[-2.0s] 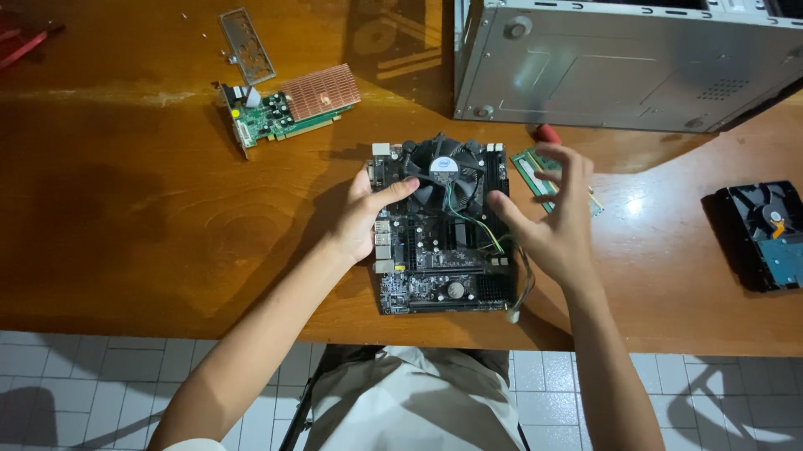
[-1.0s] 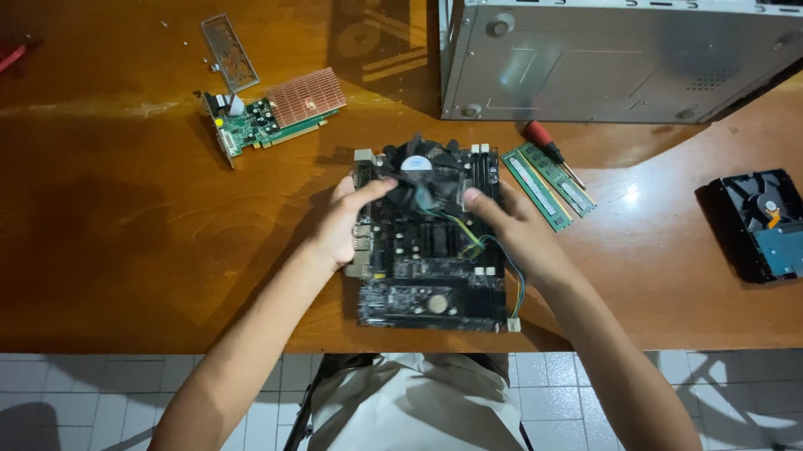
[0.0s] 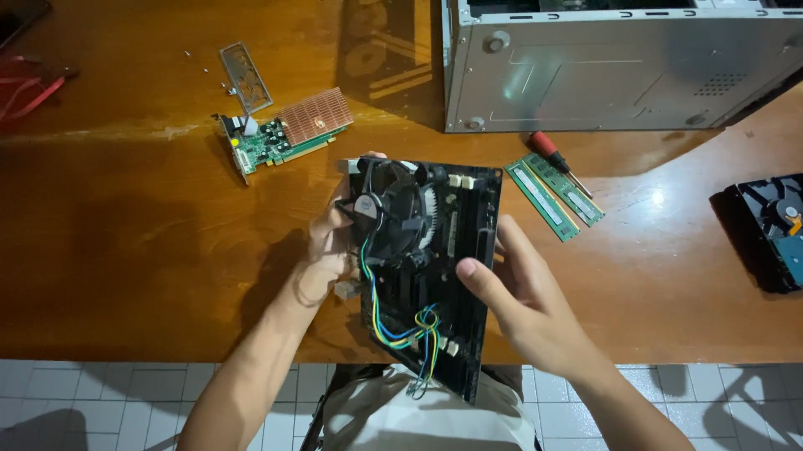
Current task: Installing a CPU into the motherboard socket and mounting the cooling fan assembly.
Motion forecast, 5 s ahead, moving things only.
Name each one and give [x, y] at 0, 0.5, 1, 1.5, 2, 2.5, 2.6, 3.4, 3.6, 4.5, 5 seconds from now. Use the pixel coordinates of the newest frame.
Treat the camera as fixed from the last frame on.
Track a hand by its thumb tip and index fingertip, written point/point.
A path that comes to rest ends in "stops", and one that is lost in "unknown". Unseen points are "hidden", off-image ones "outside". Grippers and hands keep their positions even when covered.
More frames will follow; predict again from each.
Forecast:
black motherboard with CPU cooling fan: [424, 266] [422, 257] [426, 246] [427, 248] [430, 248] [434, 253] [433, 255] [426, 251] [432, 251] [428, 246] [429, 244]
multicolored fan cable with white connector: [412, 333] [428, 333] [475, 271] [477, 260] [482, 249] [490, 248] [492, 247] [488, 236] [492, 239] [489, 245] [487, 245]
left hand: [361, 205]/[388, 162] [351, 213]/[371, 162] [383, 200]/[365, 182] [416, 216]/[364, 168] [408, 235]/[369, 160] [418, 229]/[370, 174] [422, 229]/[368, 174] [385, 196]/[359, 164] [392, 195]/[365, 159] [387, 183]/[368, 150] [386, 184]/[369, 151]
right hand: [464, 261]/[450, 237] [464, 259]/[494, 195] [460, 226]/[445, 217] [448, 224]/[454, 212] [448, 233]/[454, 217] [461, 227]/[462, 211] [461, 226]/[461, 218] [460, 210]/[480, 191] [473, 220]/[464, 204] [474, 231]/[466, 206] [468, 223]/[460, 208]

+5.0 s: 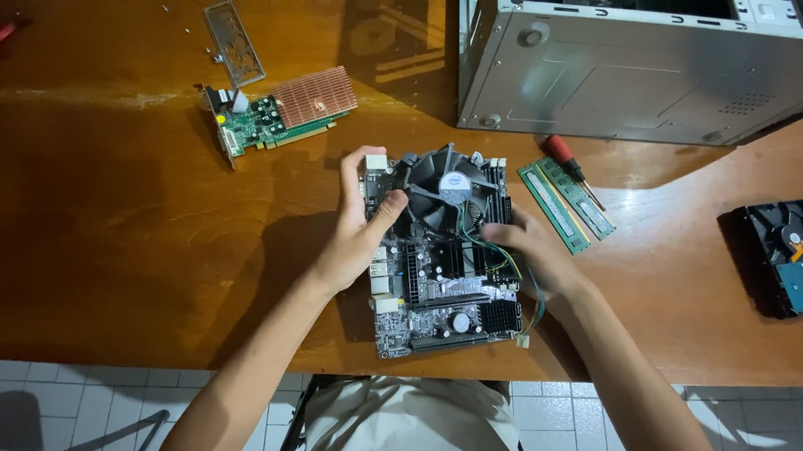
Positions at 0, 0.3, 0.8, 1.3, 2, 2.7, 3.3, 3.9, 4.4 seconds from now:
multicolored fan cable with white connector: [509, 261] [507, 263] [507, 267] [505, 270] [496, 260] [488, 262] [484, 262] [477, 273] [478, 274]
left hand: [404, 186]/[383, 146] [406, 190]/[385, 150] [406, 195]/[385, 154] [405, 188]/[386, 148] [476, 225]/[463, 234] [479, 216]/[461, 225] [471, 221]/[455, 226] [444, 191]/[443, 202] [420, 201]/[394, 162]
right hand: [484, 232]/[472, 212] [478, 227]/[469, 211] [486, 233]/[485, 221] [476, 237]/[480, 211] [484, 217]/[479, 208] [492, 211]/[484, 198] [482, 209]/[477, 201] [453, 202]/[465, 206] [462, 204]/[475, 214]

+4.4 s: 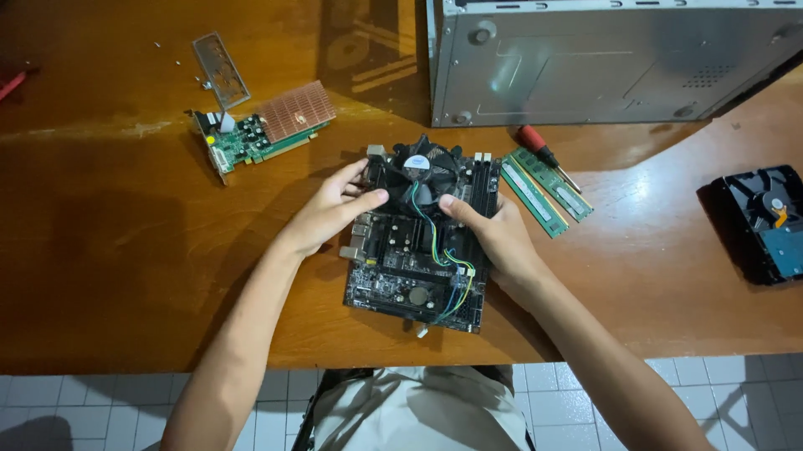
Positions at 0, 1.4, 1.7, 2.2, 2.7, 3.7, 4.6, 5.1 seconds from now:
left hand: [391, 197]/[370, 164] [395, 193]/[374, 148] [381, 203]/[373, 184] [396, 207]/[363, 181] [400, 205]/[360, 175] [368, 155]/[365, 160] [360, 169]/[361, 167] [359, 177]/[360, 168]
right hand: [426, 195]/[446, 205] [421, 199]/[450, 196] [426, 206]/[447, 199] [427, 207]/[447, 196] [425, 214]/[443, 197] [452, 169]/[476, 173] [461, 207]/[483, 168] [490, 235]/[486, 219]

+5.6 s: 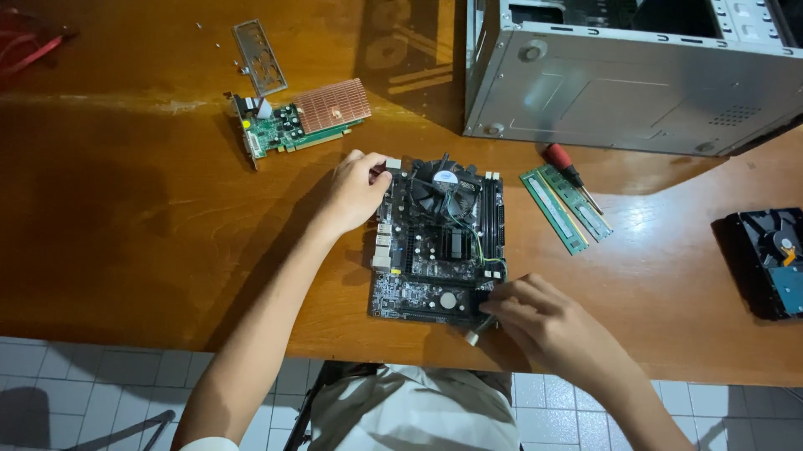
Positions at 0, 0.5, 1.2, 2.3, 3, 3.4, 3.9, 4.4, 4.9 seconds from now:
black motherboard with CPU cooling fan: [439, 246] [440, 245] [451, 253] [406, 283] [409, 285] [410, 284] [418, 278] [436, 271] [437, 274]
multicolored fan cable with white connector: [489, 263] [503, 238] [509, 225] [477, 299] [503, 244] [494, 233] [490, 227] [491, 204] [488, 200]
left hand: [386, 172]/[392, 162] [387, 175]/[397, 159] [389, 187]/[393, 174] [407, 189]/[416, 177] [407, 187]/[417, 179] [404, 185]/[428, 168] [390, 185]/[401, 185] [388, 191]/[394, 189] [475, 186]/[475, 159]
right hand: [501, 320]/[484, 305] [544, 226]/[530, 215] [519, 179]/[512, 183] [530, 266]/[515, 282] [553, 175]/[550, 165] [550, 170]/[546, 170] [558, 172]/[559, 165] [544, 132]/[547, 128] [528, 142]/[539, 144]

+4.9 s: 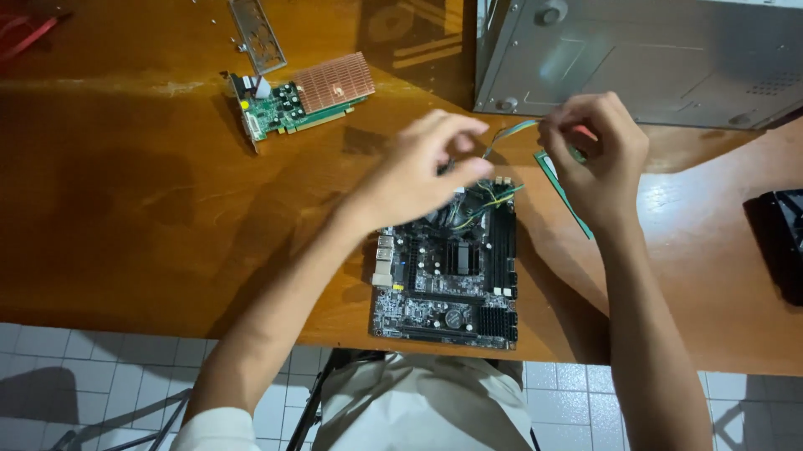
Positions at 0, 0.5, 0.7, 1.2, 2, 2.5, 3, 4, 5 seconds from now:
multicolored fan cable with white connector: [499, 182] [529, 149] [520, 140] [475, 136] [467, 142] [488, 141] [520, 169] [507, 176] [502, 211]
left hand: [485, 167]/[485, 137] [537, 174]/[546, 122] [509, 188]/[519, 121] [493, 152]/[512, 92] [437, 179]/[471, 99] [392, 193]/[404, 168] [392, 184]/[404, 168] [387, 186]/[399, 176] [418, 208]/[430, 193]
right hand: [544, 117]/[556, 119] [619, 58]/[639, 61] [642, 56]/[644, 66] [479, 174]/[481, 174] [457, 197]/[462, 184] [508, 182]/[517, 173] [534, 176]/[541, 181] [512, 213]/[509, 211] [448, 248]/[444, 245]

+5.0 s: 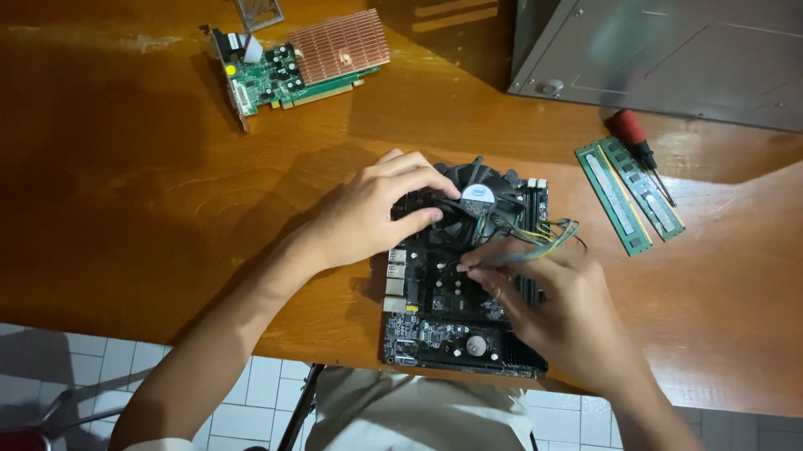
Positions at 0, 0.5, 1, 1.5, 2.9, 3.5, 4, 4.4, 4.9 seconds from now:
multicolored fan cable with white connector: [546, 236] [543, 252] [517, 247] [511, 249] [464, 245] [470, 259] [489, 266] [501, 261] [502, 260]
left hand: [438, 216]/[454, 199] [436, 212]/[457, 198] [434, 211]/[454, 201] [436, 211]/[454, 200] [435, 210]/[454, 198] [444, 280]/[448, 254] [441, 280]/[455, 296] [458, 268]/[479, 289] [474, 276]/[494, 280]
right hand: [475, 275]/[470, 270] [472, 269]/[453, 266] [470, 247]/[443, 251] [461, 246]/[445, 250] [435, 253]/[454, 218] [455, 323]/[461, 230] [512, 288]/[503, 285] [531, 284]/[516, 270] [519, 279]/[512, 270]

